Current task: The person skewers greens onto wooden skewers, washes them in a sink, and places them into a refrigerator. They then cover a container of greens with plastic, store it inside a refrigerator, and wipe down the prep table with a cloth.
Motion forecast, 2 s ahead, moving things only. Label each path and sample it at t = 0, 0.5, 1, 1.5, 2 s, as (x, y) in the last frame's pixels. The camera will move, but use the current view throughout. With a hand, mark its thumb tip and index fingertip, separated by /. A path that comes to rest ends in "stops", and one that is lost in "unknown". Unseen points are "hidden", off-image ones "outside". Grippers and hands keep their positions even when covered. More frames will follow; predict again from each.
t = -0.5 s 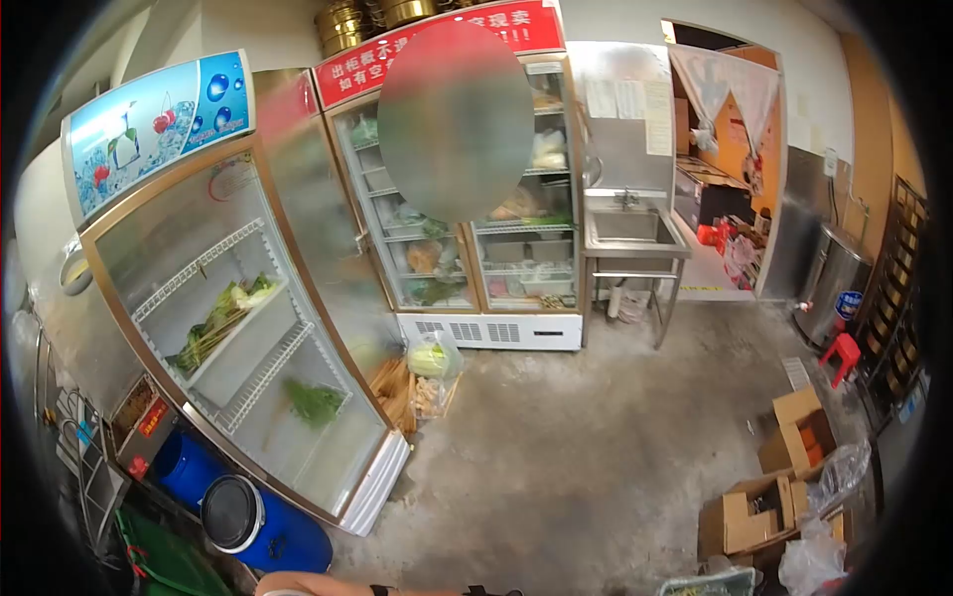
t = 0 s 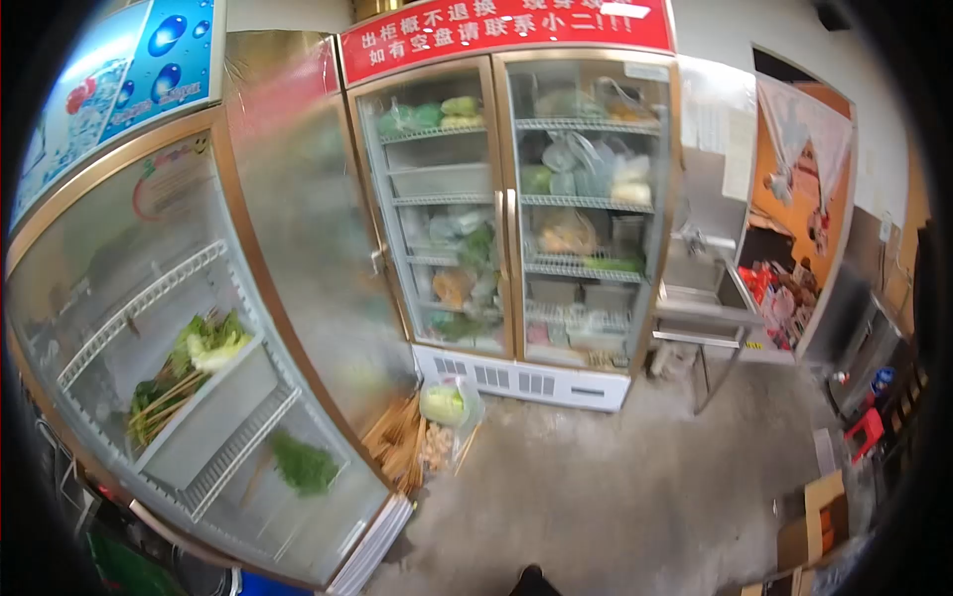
left hand: (460, 584)/(459, 578) (420, 383)/(420, 382) (457, 214)/(467, 213) (512, 201)/(511, 197) (505, 218)/(503, 223)
right hand: outside (517, 366)/(513, 363) (521, 288)/(518, 288) (539, 275)/(537, 275) (554, 290)/(555, 294)

